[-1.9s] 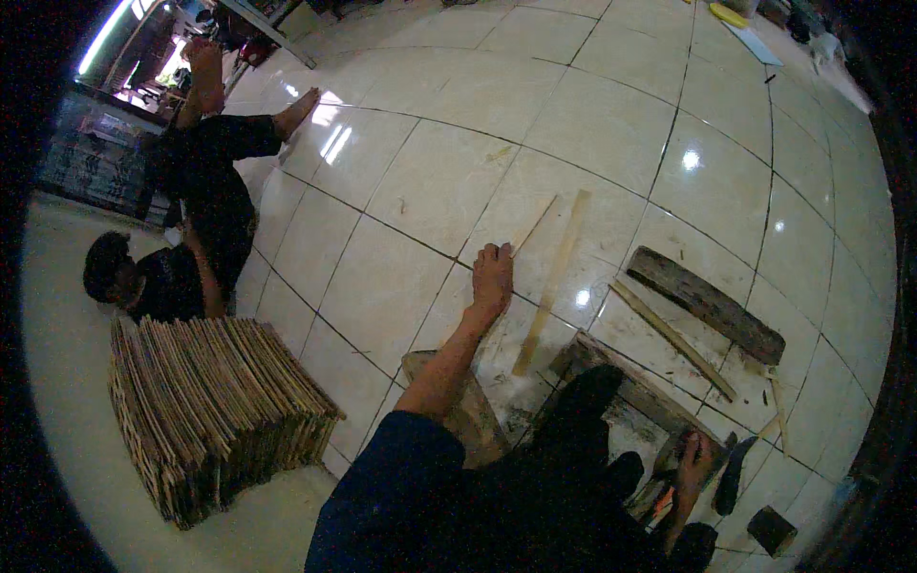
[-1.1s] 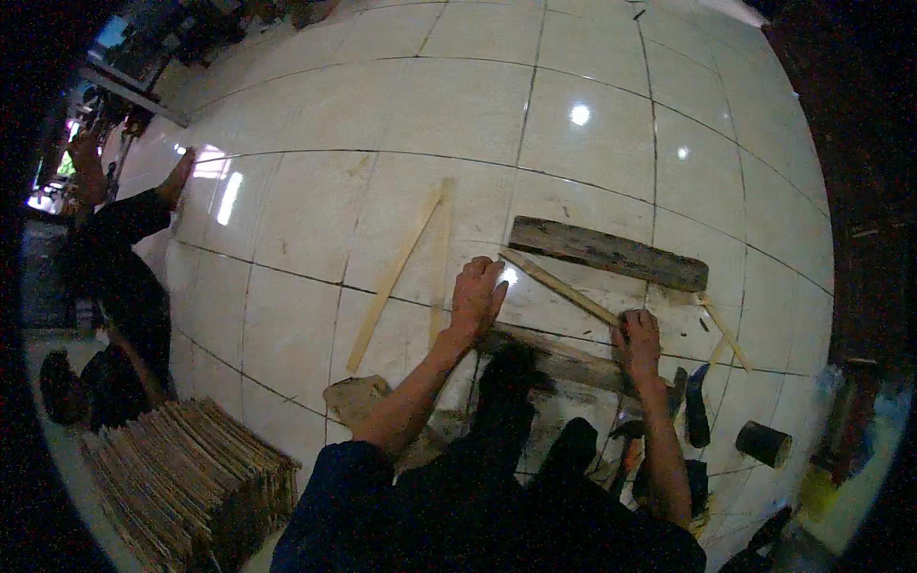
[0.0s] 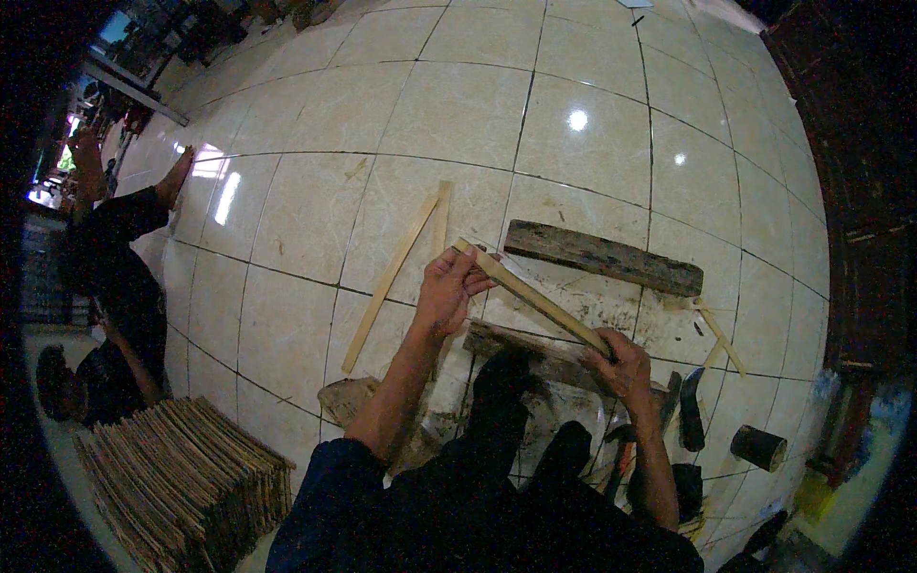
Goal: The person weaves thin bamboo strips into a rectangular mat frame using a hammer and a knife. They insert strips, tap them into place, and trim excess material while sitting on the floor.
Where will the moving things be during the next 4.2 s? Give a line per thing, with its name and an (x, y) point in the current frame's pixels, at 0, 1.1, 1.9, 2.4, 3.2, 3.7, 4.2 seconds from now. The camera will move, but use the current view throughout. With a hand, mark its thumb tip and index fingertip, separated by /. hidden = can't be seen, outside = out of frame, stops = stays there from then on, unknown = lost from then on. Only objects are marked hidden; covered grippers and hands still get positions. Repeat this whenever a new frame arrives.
pale flat bamboo strip: (387, 282) (387, 282) (387, 282) (387, 282) (398, 259) (554, 355) (542, 395)
flat bamboo strip with dark side: (440, 251) (440, 251) (440, 251) (454, 276) (531, 292) (587, 327) (587, 327)
thick bamboo strip: (537, 299) (548, 305) (581, 308) (565, 311) (574, 308) stops
left hand: (467, 249)/(477, 257) (442, 265)/(450, 267) (438, 280)/(423, 266) (452, 281)/(453, 275) (403, 252)/(405, 245) (529, 357)/(518, 347) (529, 376)/(511, 354)
right hand: (591, 352)/(598, 333) (639, 345)/(655, 320) (673, 341)/(675, 333) (629, 347)/(632, 334) (615, 348)/(620, 336) (577, 368)/(578, 345) (552, 433)/(560, 395)

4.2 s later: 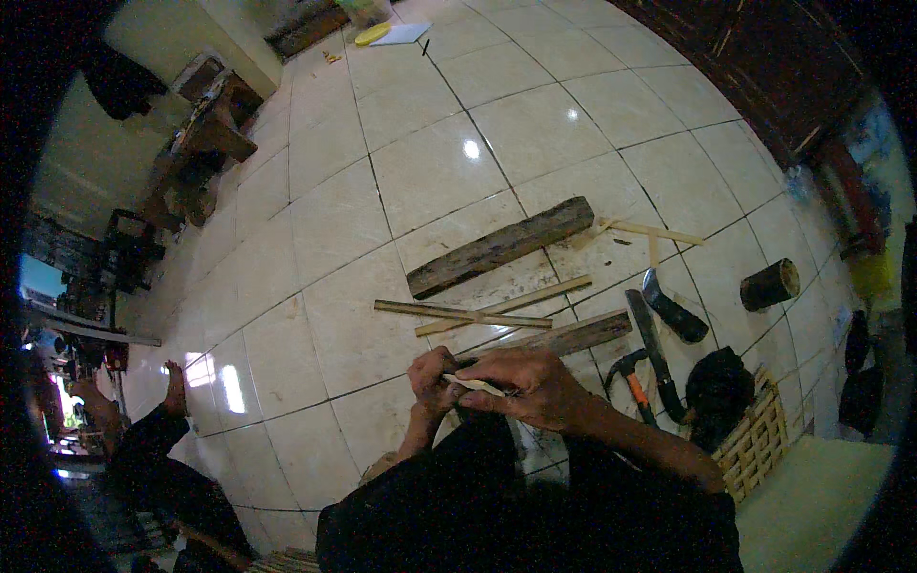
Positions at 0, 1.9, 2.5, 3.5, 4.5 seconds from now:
pale flat bamboo strip: (473, 384) (406, 361) stops
claw hammer with orange and green handle: (636, 390) hidden (649, 382) (692, 376) (692, 376)
left hand: (467, 377)/(449, 370) (370, 351)/(374, 346) (496, 378)/(492, 333) (496, 378)/(501, 342) (486, 367)/(493, 335)
right hand: (470, 405)/(462, 373) (566, 329)/(570, 314) (640, 365)/(639, 359) (635, 419)/(661, 401) (687, 413)/(691, 403)

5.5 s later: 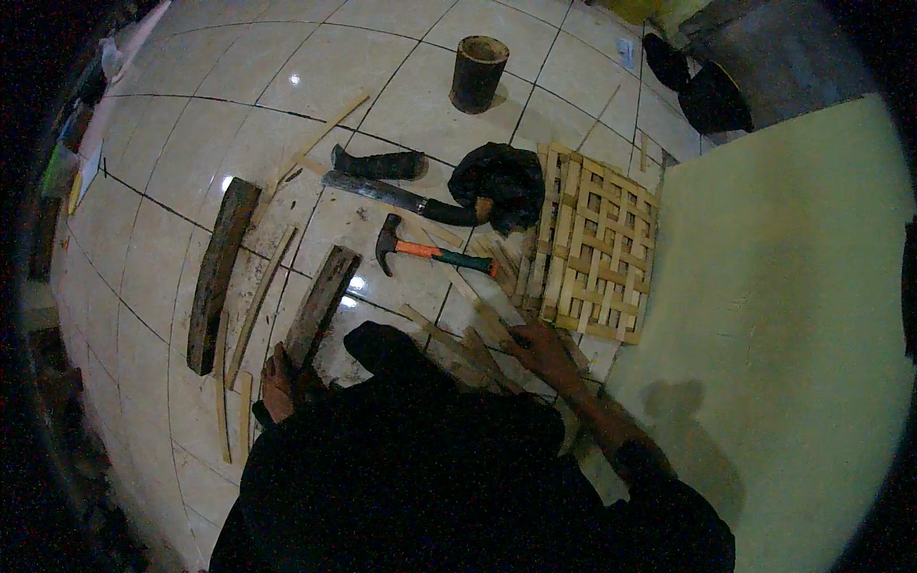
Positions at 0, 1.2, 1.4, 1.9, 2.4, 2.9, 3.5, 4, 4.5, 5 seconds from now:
long dark-edged bamboo strip: hidden (501, 296) (503, 298) (332, 287) (235, 356) (238, 350) (237, 357) (237, 365) stops
wide pale bamboo slat: (484, 311) (514, 343) (514, 343) (514, 343) (514, 343) (524, 304) (599, 253) (583, 247) stops
left hand: (304, 370)/(278, 341) (300, 372)/(278, 346) (304, 370)/(276, 342) (273, 353)/(254, 331) (198, 358)/(201, 345) (195, 356)/(201, 343) (195, 368)/(196, 355) (201, 373)/(201, 361) stops
right hand: (505, 347)/(510, 332) (576, 326)/(576, 334) (583, 328)/(579, 332) (403, 343)/(400, 339) (543, 371)/(551, 356) (537, 350)/(545, 324) (604, 243)/(602, 248) (587, 238)/(589, 244) stops

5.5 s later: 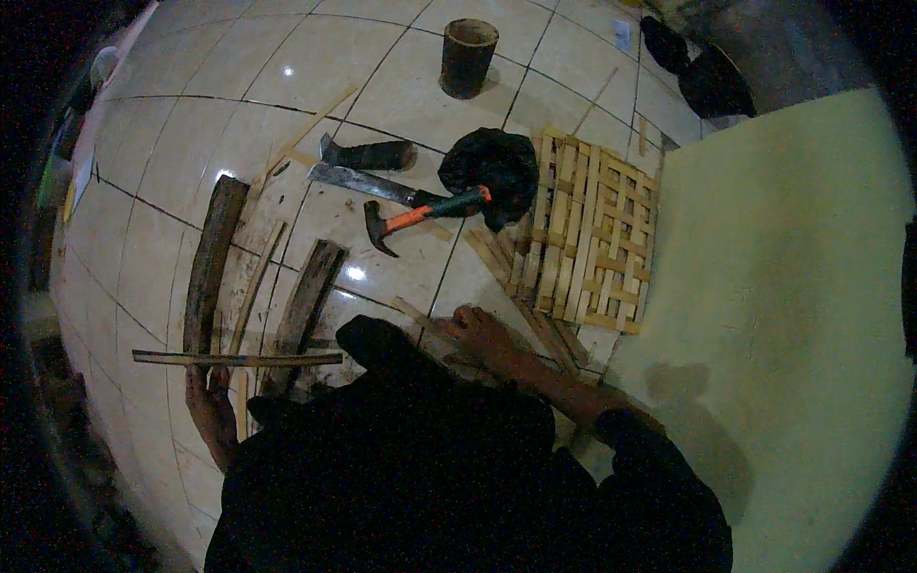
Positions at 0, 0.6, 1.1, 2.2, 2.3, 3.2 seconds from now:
long dark-edged bamboo strip: (236, 360) (238, 365) (194, 365) (239, 451) stops
thin bamboo sliver: (437, 328) (489, 293) hidden (278, 321) (279, 322) hidden
left hand: (205, 370)/(202, 357) (211, 379)/(207, 364) (182, 376)/(188, 366) (250, 408)/(230, 404) (251, 409)/(234, 404) (228, 325)/(190, 313)
right hand: (454, 344)/(445, 321) (497, 307)/(497, 295) (287, 319)/(270, 298) (290, 295)/(279, 288) (292, 295)/(280, 289) (338, 258)/(338, 250)

